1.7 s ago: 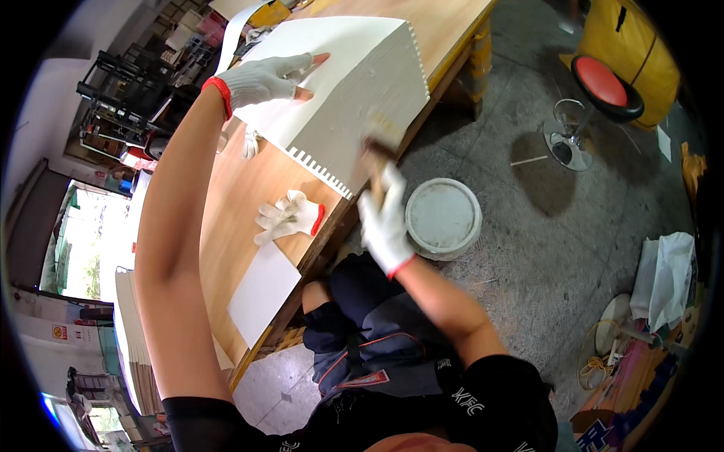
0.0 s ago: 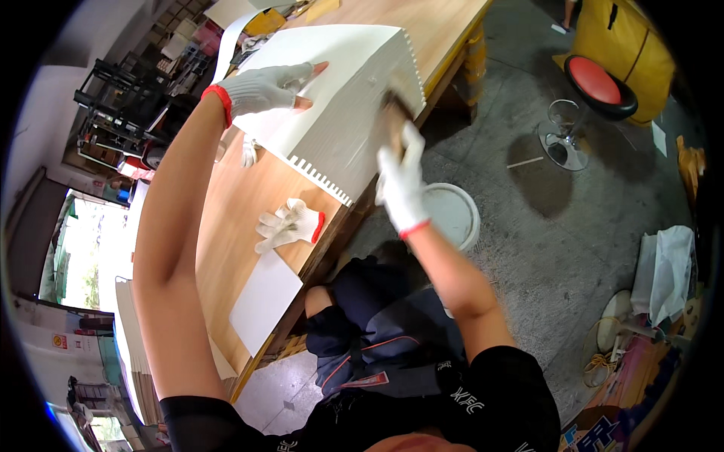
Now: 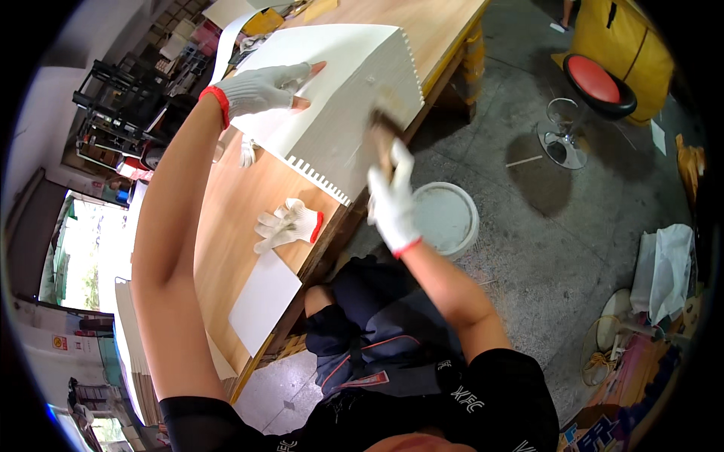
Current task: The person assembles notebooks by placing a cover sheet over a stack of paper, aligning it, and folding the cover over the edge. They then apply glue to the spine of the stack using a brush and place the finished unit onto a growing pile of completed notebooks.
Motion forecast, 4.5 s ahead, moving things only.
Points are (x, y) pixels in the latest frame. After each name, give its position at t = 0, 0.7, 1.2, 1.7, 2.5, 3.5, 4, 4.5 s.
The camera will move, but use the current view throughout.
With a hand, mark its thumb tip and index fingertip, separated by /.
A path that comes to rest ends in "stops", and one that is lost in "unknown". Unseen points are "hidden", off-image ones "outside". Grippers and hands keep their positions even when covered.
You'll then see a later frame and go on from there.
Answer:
wide wooden-handled glue brush: (384, 133) (419, 107) (400, 157) (381, 161) (367, 218) (397, 195) (426, 172) (417, 177)
right hand: (380, 163)/(399, 137) (410, 148)/(422, 128) (381, 204)/(387, 169) (372, 212)/(386, 181) (368, 261)/(375, 227) (417, 220)/(410, 197) (437, 195)/(441, 171) (427, 204)/(433, 177)

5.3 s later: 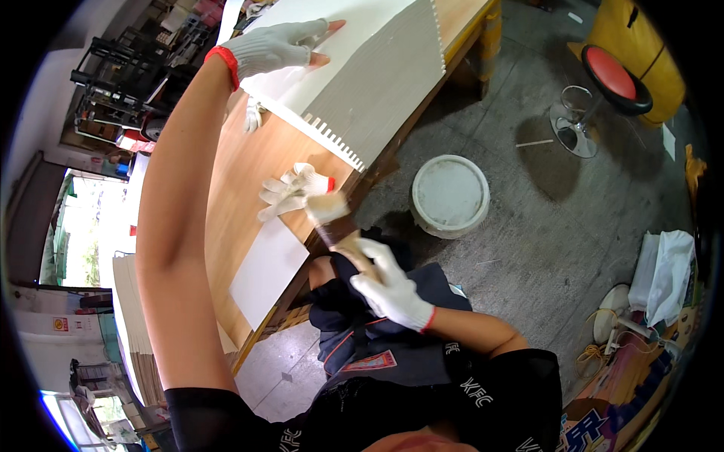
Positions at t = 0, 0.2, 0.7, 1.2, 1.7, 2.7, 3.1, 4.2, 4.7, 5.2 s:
wide wooden-handled glue brush: (337, 229) (443, 65) (419, 89) (419, 119) (408, 157) (370, 189) (413, 49) (494, 44) (493, 30) (548, 196)
left hand: (328, 60)/(345, 29) (328, 61)/(343, 34) (327, 59)/(334, 42) (321, 64)/(341, 26) (325, 61)/(324, 48) (331, 60)/(324, 49) (331, 58)/(340, 38) (295, 90)/(302, 82) stops
right hand: (368, 253)/(367, 222) (428, 128)/(433, 104) (411, 165)/(425, 121) (431, 157)/(444, 122) (405, 198)/(412, 161) (393, 217)/(395, 176) (406, 104)/(428, 72) (496, 83)/(508, 58) (499, 77)/(509, 48) (540, 192)/(546, 180)

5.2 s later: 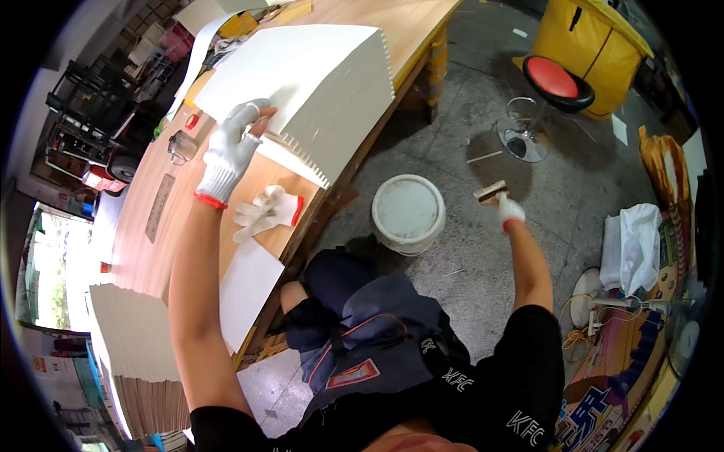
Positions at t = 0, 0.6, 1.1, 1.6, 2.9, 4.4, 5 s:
wide wooden-handled glue brush: (491, 194) (376, 126) (366, 151) (439, 191) (406, 214) (346, 273) (346, 273)
cream paper notebook block: hidden hidden hidden hidden hidden (190, 249) (210, 265)
left hand: (256, 125)/(263, 114) (257, 126)/(266, 114) (257, 127)/(265, 115) (245, 131)/(255, 116) (233, 119)/(247, 120) (192, 305)/(184, 285) (219, 322)/(206, 322)
right hand: (482, 192)/(487, 180) (393, 168)/(401, 138) (391, 190)/(393, 162) (455, 216)/(454, 200) (416, 243)/(416, 225) (233, 201)/(245, 209) (257, 239)/(260, 223)

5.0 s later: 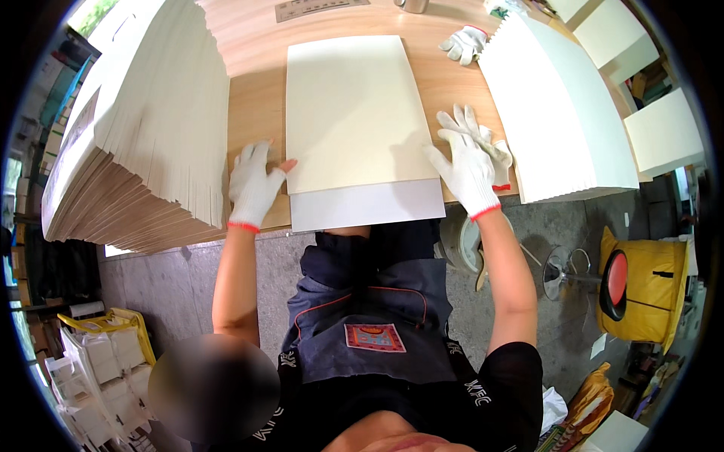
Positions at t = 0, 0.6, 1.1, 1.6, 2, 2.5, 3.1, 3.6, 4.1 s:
left hand: (290, 167)/(272, 150) (307, 210)/(287, 176) (305, 211)/(284, 184) (305, 212)/(284, 178) (308, 209)/(287, 172) (317, 221)/(323, 174) (316, 173)/(312, 168) (318, 168)/(323, 142) (318, 160)/(392, 164)
right hand: (431, 157)/(443, 148) (427, 192)/(446, 158) (424, 192)/(444, 159) (424, 192)/(445, 159) (429, 191)/(446, 157) (428, 190)/(450, 155) (398, 155)/(417, 150) (393, 152)/(414, 149) (460, 134)/(463, 116)

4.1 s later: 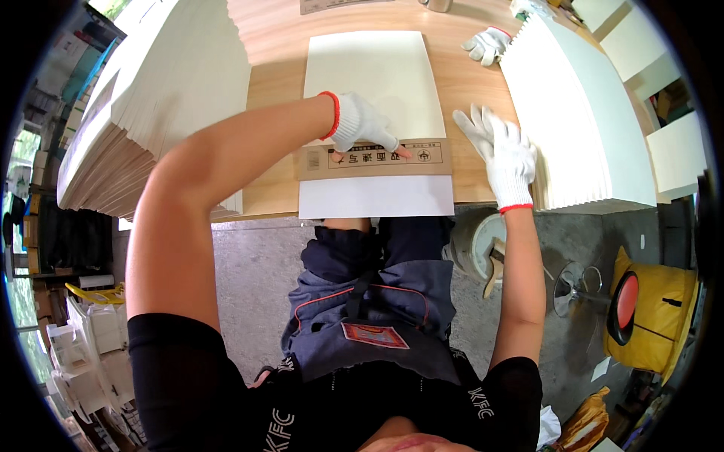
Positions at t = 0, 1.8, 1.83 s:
left hand: (332, 150)/(407, 159) (294, 181)/(313, 177) (295, 176)/(313, 171)
right hand: (478, 134)/(482, 116) (445, 173)/(433, 155) (445, 173)/(433, 156)

